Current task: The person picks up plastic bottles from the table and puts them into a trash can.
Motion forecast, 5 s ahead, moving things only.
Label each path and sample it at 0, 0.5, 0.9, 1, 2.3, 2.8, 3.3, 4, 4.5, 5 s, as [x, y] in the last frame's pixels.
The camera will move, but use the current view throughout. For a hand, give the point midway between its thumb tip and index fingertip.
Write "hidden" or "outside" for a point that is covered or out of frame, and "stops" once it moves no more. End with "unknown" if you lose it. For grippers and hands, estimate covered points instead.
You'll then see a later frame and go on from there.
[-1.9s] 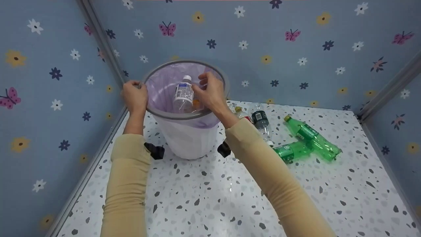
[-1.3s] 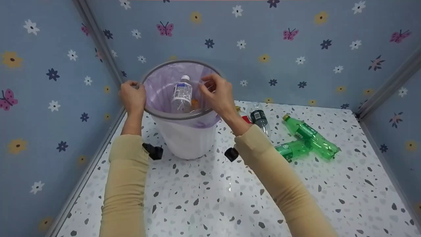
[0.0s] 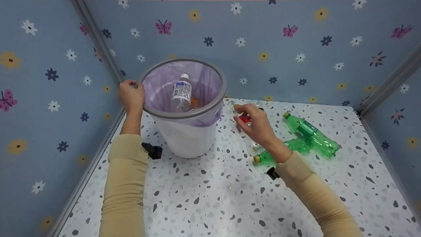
green plastic bottle with yellow cap: [289, 148] [289, 148] [289, 148] [289, 148] [289, 148] [288, 149] [288, 149] [280, 143] [273, 134] [267, 124]
right hand: [230, 111] [240, 127] [246, 139] [246, 141] [255, 155] [256, 153] [257, 154] [253, 154] [254, 148] [255, 139]

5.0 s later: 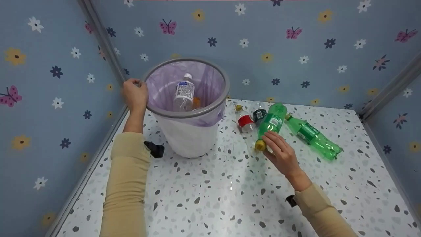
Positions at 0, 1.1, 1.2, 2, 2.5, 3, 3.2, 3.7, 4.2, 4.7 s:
green plastic bottle with yellow cap: [272, 124] [256, 97] [253, 94] [211, 85] [190, 79] [178, 81] [173, 83] [169, 91] [166, 105] [166, 105]
right hand: [257, 140] [259, 125] [258, 122] [231, 99] [208, 84] [189, 73] [183, 71] [171, 74] [171, 90] [171, 85]

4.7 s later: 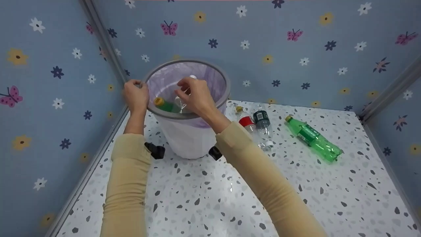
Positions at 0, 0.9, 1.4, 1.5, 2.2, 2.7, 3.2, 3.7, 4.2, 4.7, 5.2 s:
right hand: [172, 86] [219, 79] [247, 84] [251, 86] [267, 105] [269, 119] [270, 130] [267, 135] [266, 139] [268, 138] [276, 135]

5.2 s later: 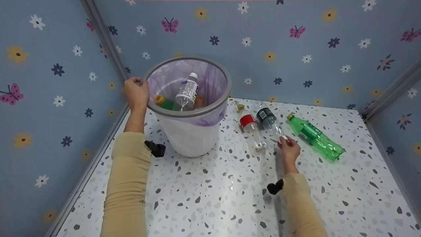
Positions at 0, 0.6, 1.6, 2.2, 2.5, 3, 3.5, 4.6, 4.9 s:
clear bottle with dark green label: [269, 121] [270, 110] [265, 84] [246, 77] [236, 78] [225, 79] [221, 78] [209, 78] [208, 78]
right hand: [278, 133] [283, 129] [287, 113] [277, 104] [271, 98] [259, 86] [244, 76] [212, 60] [207, 56]

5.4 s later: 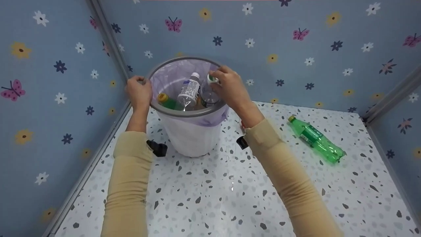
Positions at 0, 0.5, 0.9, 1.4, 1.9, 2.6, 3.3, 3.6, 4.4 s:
right hand: [206, 76] [214, 78] [213, 82] [218, 79] [237, 81] [270, 96] [290, 111] [300, 119] [316, 135]

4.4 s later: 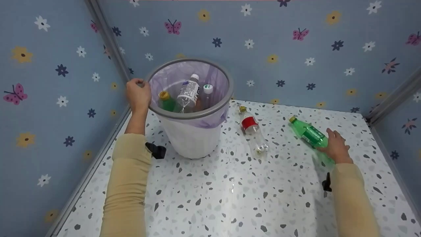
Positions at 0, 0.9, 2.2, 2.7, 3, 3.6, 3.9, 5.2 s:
green plastic bottle with yellow cap: [316, 139] [316, 140] [313, 140] [306, 132] [298, 129] [273, 118] [267, 101] [210, 77]
right hand: [317, 136] [322, 147] [324, 146] [319, 136] [316, 131] [304, 115] [294, 105] [234, 74]

